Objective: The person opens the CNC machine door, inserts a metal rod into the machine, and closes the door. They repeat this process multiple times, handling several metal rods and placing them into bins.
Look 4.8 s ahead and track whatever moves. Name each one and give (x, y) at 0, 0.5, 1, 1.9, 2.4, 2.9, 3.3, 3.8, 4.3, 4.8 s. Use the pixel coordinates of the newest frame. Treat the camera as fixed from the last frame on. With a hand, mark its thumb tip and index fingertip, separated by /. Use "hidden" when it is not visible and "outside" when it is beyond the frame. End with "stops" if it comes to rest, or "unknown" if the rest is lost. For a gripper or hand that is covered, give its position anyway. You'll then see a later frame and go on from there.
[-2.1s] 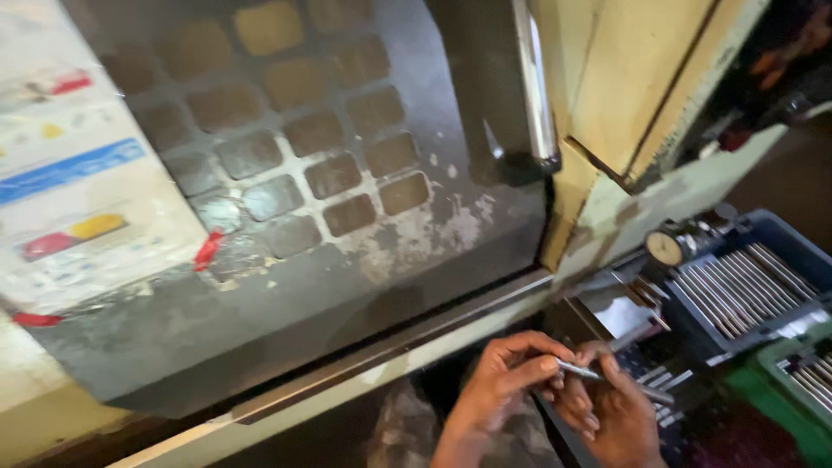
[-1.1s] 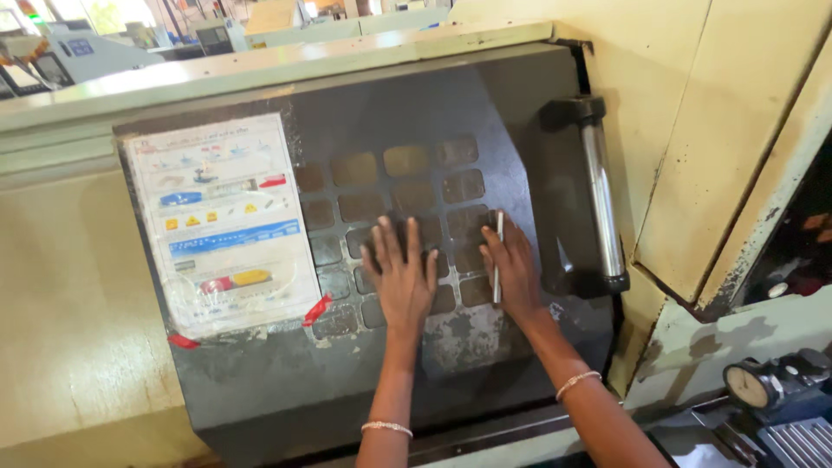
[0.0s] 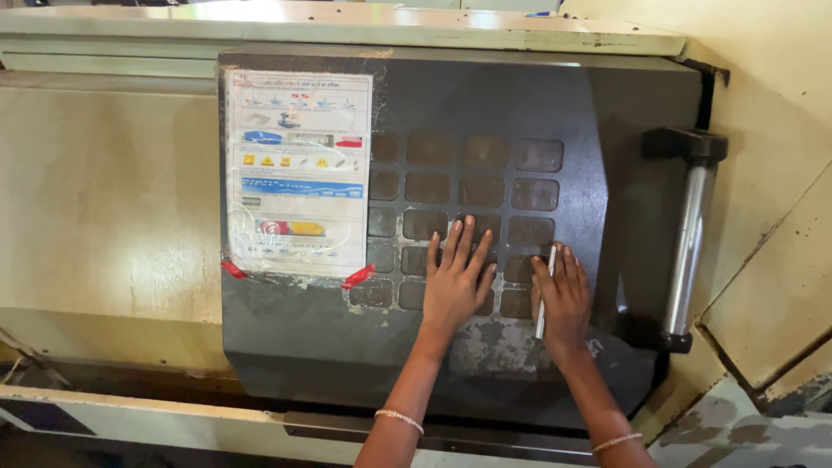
shiny metal rod: (546, 291) (543, 286) (532, 287) (526, 285) (534, 294) stops
left hand: (492, 267)/(487, 232) (489, 260)/(482, 226) (476, 260)/(469, 226) (470, 260)/(467, 228) (474, 268)/(473, 236) stops
right hand: (538, 279)/(538, 256) (536, 273)/(537, 250) (526, 273)/(526, 250) (523, 274)/(520, 250) (527, 283)/(527, 259) stops

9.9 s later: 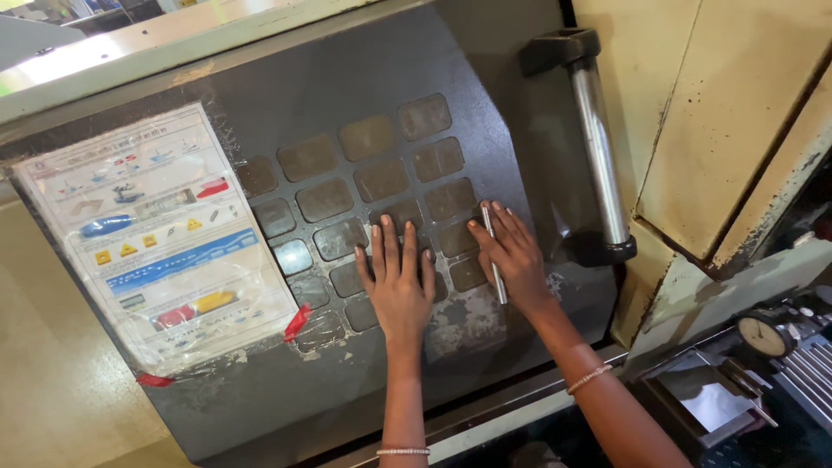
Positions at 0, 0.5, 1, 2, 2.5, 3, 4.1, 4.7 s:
shiny metal rod: (494, 254) (487, 276) (643, 358) (724, 416) (732, 435) (769, 449) (817, 444) (773, 425)
left hand: (425, 252)/(408, 224) (411, 263)/(400, 223) (535, 272)/(532, 244) (654, 184)/(639, 187) (649, 194)/(640, 196) (640, 198)/(625, 200) (644, 189)/(623, 189) (637, 187)/(615, 189)
right hand: (483, 246)/(474, 222) (476, 275)/(461, 247) (633, 335)/(632, 325) (704, 391)/(695, 380) (713, 407)/(703, 391) (743, 424)/(731, 402) (805, 417)/(780, 393) (810, 398)/(752, 378)

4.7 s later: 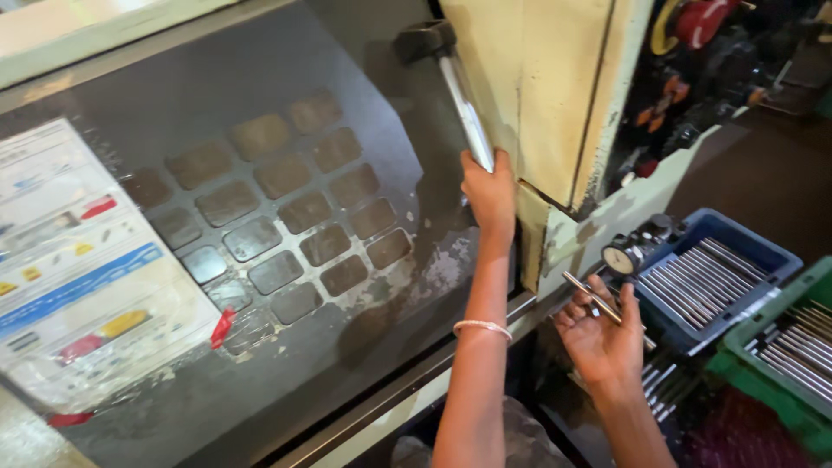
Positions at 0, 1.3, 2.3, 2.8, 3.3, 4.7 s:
dark grey sliding machine door: (251, 238) (251, 238) (251, 238) (261, 241) (283, 233) (374, 166)
shiny metal rod: (608, 311) (567, 296) (584, 295) (604, 294) (633, 273) (635, 117)
left hand: (498, 150)/(485, 154) (498, 145)/(486, 154) (498, 145)/(486, 149) (502, 149)/(493, 154) (515, 144)/(503, 147) (528, 90)/(502, 94)
right hand: (628, 287)/(593, 281) (578, 291)/(567, 302) (588, 283)/(573, 282) (612, 281)/(586, 273) (647, 260)/(618, 254) (642, 95)/(610, 112)

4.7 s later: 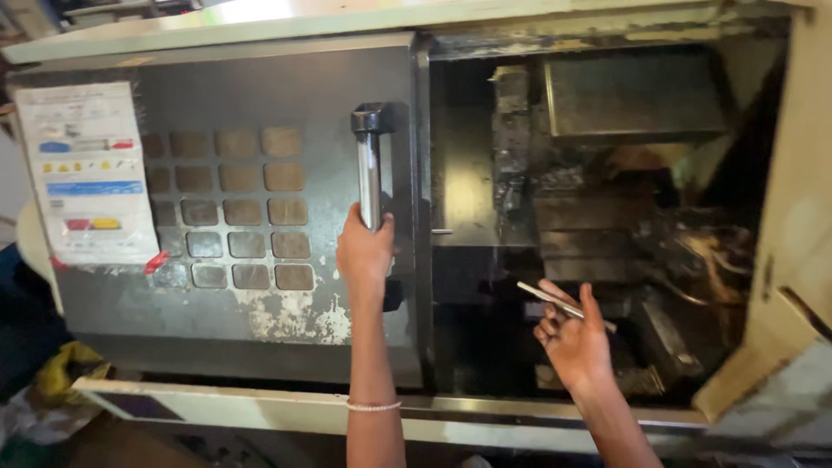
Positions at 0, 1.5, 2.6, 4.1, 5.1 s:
dark grey sliding machine door: (199, 212) (211, 193) (211, 193) (196, 207) (327, 207)
shiny metal rod: (566, 307) (441, 225) (442, 210) (447, 219) hidden
shiny metal rod: hidden (455, 225) (473, 243) (495, 296) (666, 390)
left hand: (388, 213)/(368, 204) (373, 192)/(354, 198) (374, 188)/(356, 196) (385, 246)/(382, 232) (618, 248)/(600, 241)
right hand: (585, 287)/(542, 283) (463, 198)/(452, 205) (460, 222)/(467, 223) (481, 271)/(487, 263) (674, 342)/(668, 342)

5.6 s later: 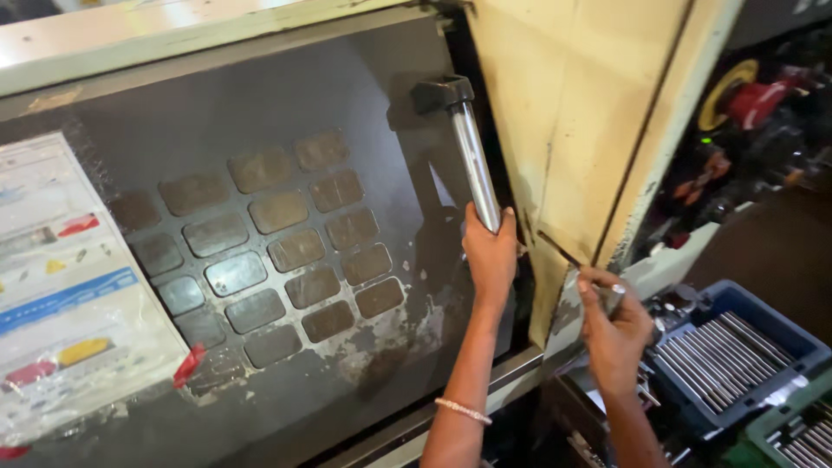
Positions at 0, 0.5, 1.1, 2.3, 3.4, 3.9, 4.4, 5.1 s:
dark grey sliding machine door: (216, 234) (277, 207) (259, 224) stops
shiny metal rod: (580, 265) (672, 260) (668, 300) (618, 392) (616, 367) (618, 363) (631, 373) (548, 422)
left hand: (509, 207)/(497, 210) (552, 183)/(541, 189) (544, 208)/(516, 202) (545, 231)/(521, 218) (543, 229)/(521, 217) (544, 231)/(522, 218) (547, 235)/(516, 218) (517, 409)/(523, 398)
right hand: (585, 287)/(588, 273) (665, 247)/(662, 233) (644, 294)/(654, 276) (593, 402)/(594, 392) (604, 382)/(607, 371) (604, 380)/(607, 370) (621, 374)/(640, 365) (549, 438)/(552, 432)

